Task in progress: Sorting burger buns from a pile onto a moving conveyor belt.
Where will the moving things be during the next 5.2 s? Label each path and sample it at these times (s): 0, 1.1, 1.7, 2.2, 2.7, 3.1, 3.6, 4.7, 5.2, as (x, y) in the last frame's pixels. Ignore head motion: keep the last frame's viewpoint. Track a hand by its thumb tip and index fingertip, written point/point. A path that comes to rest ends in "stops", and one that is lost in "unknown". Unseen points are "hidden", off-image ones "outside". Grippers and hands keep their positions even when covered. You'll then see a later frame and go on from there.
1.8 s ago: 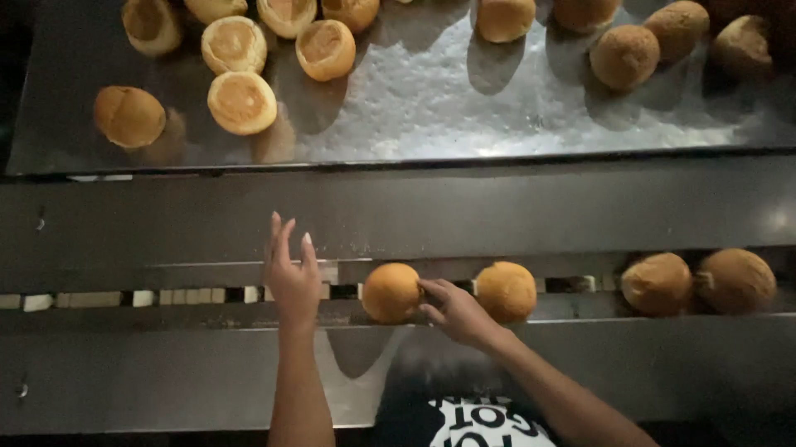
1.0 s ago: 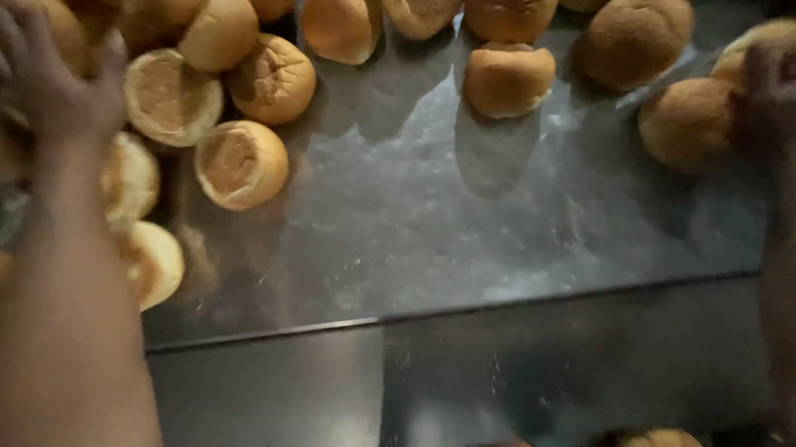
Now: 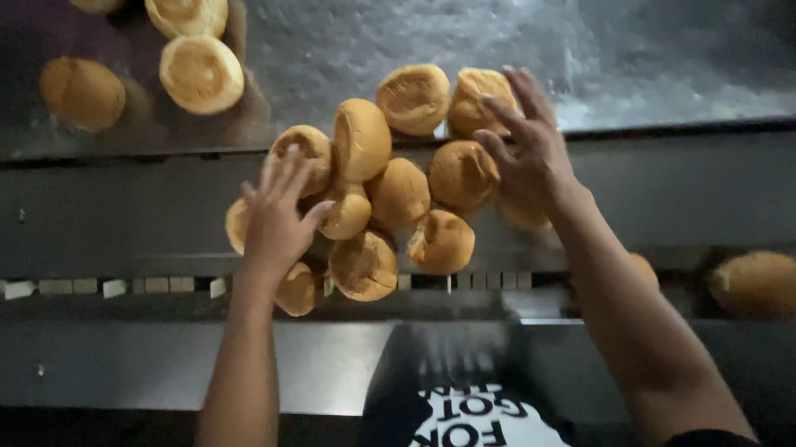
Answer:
burger bun: (525, 205) outside outside outside hidden hidden hidden hidden hidden
burger bun: (440, 242) (442, 367) (769, 435) (769, 435) (769, 435) (769, 435) hidden hidden hidden
burger bun: (296, 288) outside outside outside outside outside outside hidden hidden
creased burger bun: (363, 266) outside outside outside stops
burger bun: (243, 225) (220, 305) (220, 305) (220, 305) (220, 305) outside outside stops
burger bun: (345, 211) (313, 285) (313, 285) (313, 285) (309, 314) (262, 410) outside outside outside
burger bun: (361, 139) (361, 139) (361, 139) (361, 139) (361, 139) (361, 139) (356, 320) outside outside
burger bun: (398, 194) (398, 194) (398, 194) (398, 194) (398, 194) (398, 194) (398, 194) (398, 194) (367, 259)
burger bun: (302, 158) outside outside outside outside outside outside outside outside
cracked brown burger bun: (464, 175) (435, 193) stops
burger bun: (483, 102) (455, 127) stops
left hand: (328, 200)/(313, 157) (260, 403)/(260, 381) (273, 368)/(266, 346) (338, 372)/(330, 353) (325, 322)/(284, 294) (241, 393)/(249, 376) (296, 406)/(294, 376) (264, 359)/(216, 337) (160, 379)/(171, 362)
right hand: (484, 132)/(487, 96) (441, 346)/(431, 301) (524, 365)/(545, 330) (496, 385)/(506, 337) (441, 346)/(432, 316) (316, 438)/(308, 366) (378, 398)/(352, 370) (387, 342)/(371, 324) (366, 347)/(348, 303)

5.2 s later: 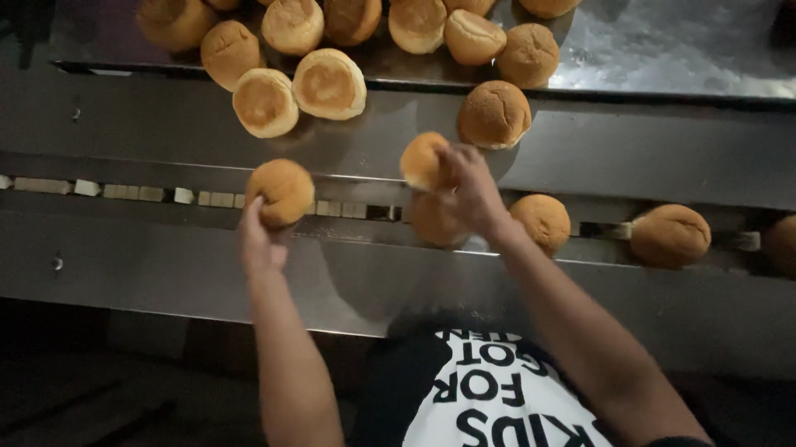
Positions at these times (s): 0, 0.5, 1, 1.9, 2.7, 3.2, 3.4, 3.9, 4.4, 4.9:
burger bun: (427, 161) (360, 217) (572, 218) (572, 218) (572, 218) (572, 218) (572, 218) (572, 218) hidden hidden
burger bun: (280, 192) (268, 206) (354, 207) (462, 205) (462, 205) (462, 205) (462, 205) (462, 205) (462, 205) hidden
cracked brown burger bun: (495, 114) (495, 114) (489, 115) (462, 133) (395, 213) (423, 213) (442, 208) stops
burger bun: (265, 102) (265, 102) (265, 102) (392, 134) (309, 206) (331, 201) (339, 201) stops
burger bun: (330, 84) (330, 84) (330, 84) (341, 121) (335, 102) (335, 102) (330, 95) (294, 191) (292, 190) (363, 185)
burger bun: (527, 55) (527, 55) (527, 55) (527, 55) (527, 55) (527, 55) (527, 55) (527, 55) (524, 69) (425, 201)
left hand: (260, 191)/(262, 189) (293, 217)/(273, 195) (329, 186)/(305, 161) (390, 147)/(379, 118) (265, 193)/(266, 190) (339, 205)/(330, 170) (343, 154)/(316, 101) (274, 185)/(267, 170) (272, 192)/(261, 183) (347, 192)/(339, 171)
right hand: (437, 201)/(432, 153) (398, 240)/(375, 204) (485, 144)/(513, 92) (465, 164)/(475, 113) (404, 238)/(388, 200) (426, 241)/(444, 210) (449, 238)/(471, 212) (527, 133)/(554, 99) (528, 83)/(538, 57) (435, 222)/(428, 194)

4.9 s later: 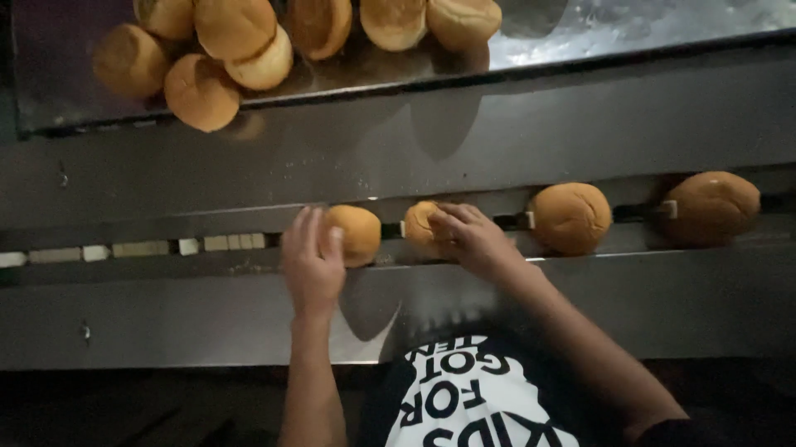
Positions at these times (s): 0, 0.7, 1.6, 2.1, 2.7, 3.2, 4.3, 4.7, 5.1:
burger bun: (350, 235) (596, 198) (596, 198) (596, 198) (596, 198) (596, 198) hidden hidden hidden
burger bun: (430, 228) (700, 196) (700, 196) (700, 196) hidden hidden hidden hidden hidden
burger bun: (464, 20) (459, 19) (466, 226) (450, 227) (584, 125) outside stops
burger bun: (394, 20) (394, 20) (349, 177) (353, 231) outside stops
burger bun: hidden hidden hidden hidden hidden outside (633, 21) (702, 85) (684, 242)
burger bun: hidden hidden hidden hidden hidden hidden (549, 42) (573, 82) (605, 119)
burger bun: hidden hidden hidden hidden hidden hidden outside (676, 33) (676, 33)
burger bun: hidden hidden hidden hidden hidden (427, 45) (421, 104) stops
burger bun: hidden (321, 14) (321, 14) (321, 14) (321, 14) (362, 100) (401, 167) stops
burger bun: hidden hidden hidden hidden hidden outside (282, 59) (320, 100) (361, 178)
burger bun: hidden hidden hidden hidden hidden outside (313, 17) (335, 23) (359, 107)
left hand: (337, 236)/(324, 214) (396, 95)/(367, 48) (321, 192)/(310, 172) (320, 230)/(309, 219) outside (445, 44)/outside (282, 92)/(281, 74) (292, 113)/(319, 91) (344, 203)/(318, 186)
right hand: (446, 250)/(432, 221) (470, 59)/outside (486, 227)/(478, 202) (483, 222)/(476, 201) (575, 177)/(568, 162) (560, 150)/(569, 113) (650, 24)/(600, 15) (669, 82)/(629, 71) (652, 196)/(647, 191)

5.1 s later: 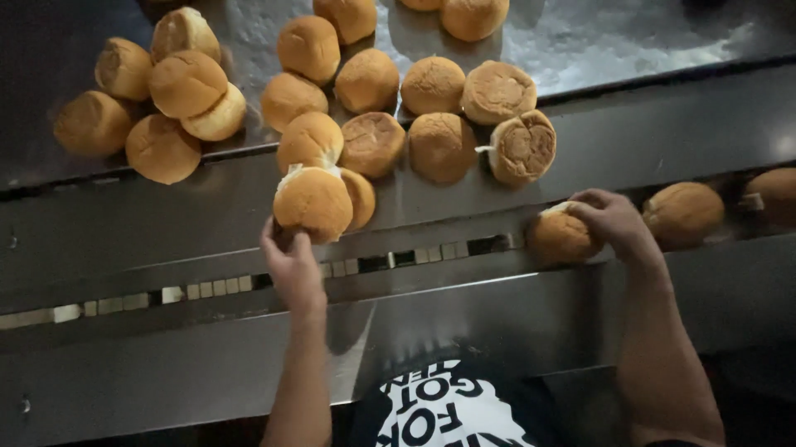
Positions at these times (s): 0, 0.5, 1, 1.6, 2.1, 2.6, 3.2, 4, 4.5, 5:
burger bun: (566, 232) (713, 221) (713, 221) (713, 221) hidden hidden hidden hidden hidden hidden
burger bun: (522, 147) (525, 148) (584, 242) (635, 218) (714, 218) (714, 218) hidden hidden hidden hidden
burger bun: (499, 92) (499, 92) (538, 232) (485, 232) (591, 237) (591, 237) (591, 237) hidden hidden hidden
burger bun: (442, 147) (442, 147) (442, 147) (442, 147) (444, 140) (501, 238) (594, 249) (594, 249) hidden hidden
burger bun: (372, 144) (372, 144) (372, 144) (372, 144) (372, 144) (372, 144) (409, 216) (531, 234) (579, 234) (579, 234)
burger bun: (433, 86) (433, 86) (433, 86) (433, 86) (433, 86) (433, 86) (433, 86) (433, 86) (407, 170) (435, 250)
burger bun: (356, 199) (356, 199) (356, 199) (356, 199) (342, 190) (332, 199) (384, 294) (427, 257) (463, 258) (463, 258)
burger bun: (312, 205) (318, 212) (318, 212) (318, 212) (318, 212) (318, 212) (318, 212) (318, 212) (296, 237) (363, 264)
left hand: (300, 230)/(277, 217) (477, 191)/(484, 146) (518, 260)/(531, 215) (534, 255)/(539, 216) (386, 220)/(368, 179) (342, 213)/(330, 176) (380, 312)/(399, 273) (424, 264)/(420, 236) (336, 255)/(304, 218) (405, 278)/(379, 243)
right hand: (568, 206)/(565, 203) (504, 177)/(524, 126) (598, 248)/(566, 217) (656, 206)/(663, 205) (442, 169)/(456, 114) (514, 249)/(496, 212) (416, 253)/(382, 231) (557, 202)/(560, 198) (403, 205)/(391, 161) (427, 305)/(410, 242)

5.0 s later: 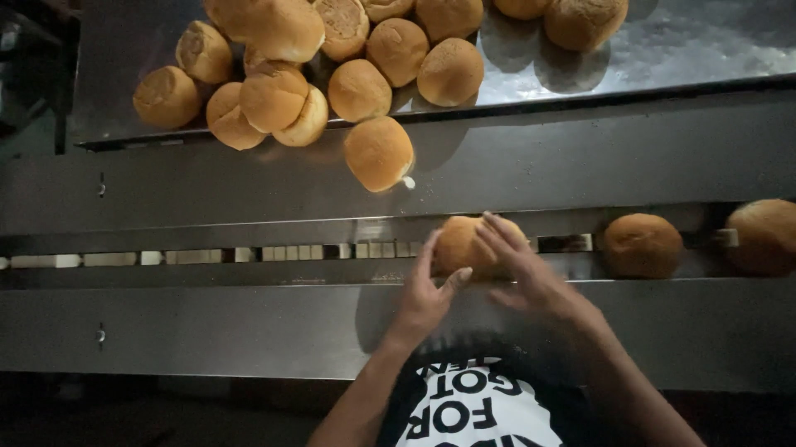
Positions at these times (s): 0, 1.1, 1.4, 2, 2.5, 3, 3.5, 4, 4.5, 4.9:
burger bun: (504, 242) (743, 251) (743, 251) (743, 251) (743, 251) hidden hidden hidden hidden hidden
burger bun: (460, 246) (584, 252) (584, 252) (584, 252) (584, 252) (584, 252) hidden hidden hidden hidden
burger bun: (378, 153) (464, 275) (351, 235) (382, 255) (382, 255) (502, 239) (771, 204) stops
burger bun: (359, 91) (415, 178) (404, 196) (509, 268) (586, 238) (677, 180) (677, 180) (677, 180) hidden hidden
burger bun: (449, 72) (449, 72) (431, 142) (489, 202) (420, 202) (410, 235) (677, 244) stops
burger bun: (397, 51) (397, 51) (397, 51) (397, 51) (397, 51) (397, 51) (429, 58) (432, 227) (642, 251) (642, 251)
burger bun: (274, 97) (274, 97) (274, 97) (274, 97) (274, 97) (274, 97) (274, 76) (377, 145) (387, 236) (310, 252)
burger bun: (303, 119) (303, 119) (303, 119) (303, 119) (303, 119) (303, 119) (306, 99) (402, 164) (440, 258) (388, 250)
left hand: (473, 267)/(446, 228) (424, 288)/(455, 257) (360, 274)/(348, 233) (488, 228)/(485, 189) (401, 224)/(382, 194) (402, 262)/(382, 236) (311, 106)/(249, 60) (388, 170)/(345, 146) (365, 244)/(337, 237) (327, 265)/(297, 244)
right hand: (484, 297)/(475, 231) (424, 216)/(436, 163) (425, 232)/(419, 177) (538, 274)/(505, 241) (599, 260)/(588, 214) (493, 247)/(485, 224) (422, 103)/(427, 55) (422, 265)/(409, 234) (439, 281)/(447, 212) (379, 267)/(386, 231)

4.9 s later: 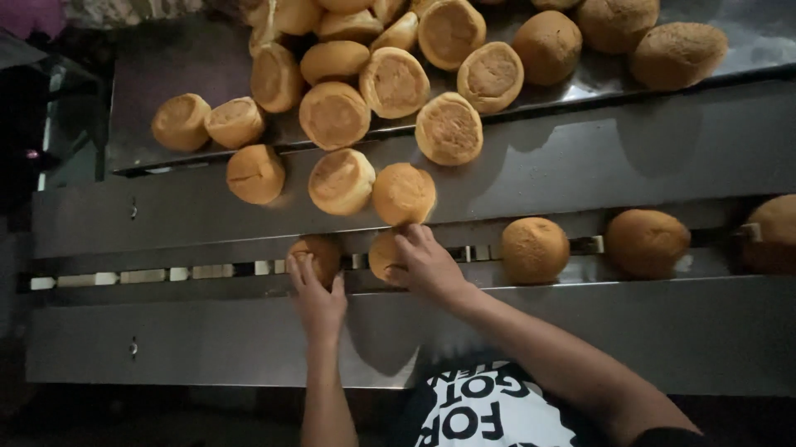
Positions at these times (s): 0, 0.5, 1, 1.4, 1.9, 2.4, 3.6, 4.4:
burger bun: (313, 261) (360, 259) (360, 259) (360, 259) (360, 259) (360, 259) (360, 259) hidden
burger bun: (391, 257) (494, 245) (494, 245) (494, 245) (494, 245) (494, 245) hidden hidden
burger bun: (403, 194) (391, 189) (412, 206) (347, 255) (386, 259) stops
burger bun: (341, 181) (338, 176) (269, 247) (265, 259) (288, 261) (326, 266) stops
burger bun: (449, 128) (449, 128) (449, 128) (449, 128) (451, 132) (463, 186) (522, 243) (436, 251)
burger bun: (490, 77) (490, 77) (490, 77) (490, 77) (490, 77) (490, 77) (350, 211) (346, 250)
left hand: (338, 275)/(310, 256) (364, 213)/(338, 172) (241, 255)/(252, 247) (273, 276)/(249, 267) (299, 258)/(267, 246) (419, 176)/(397, 130) (329, 226)/(325, 205) (332, 235)/(323, 220)
right hand: (388, 276)/(393, 241) (404, 227)/(389, 183) (431, 231)/(419, 194) (372, 279)/(347, 250) (420, 202)/(418, 162) (451, 164)/(467, 173) (536, 263)/(542, 208) (455, 279)/(444, 249)

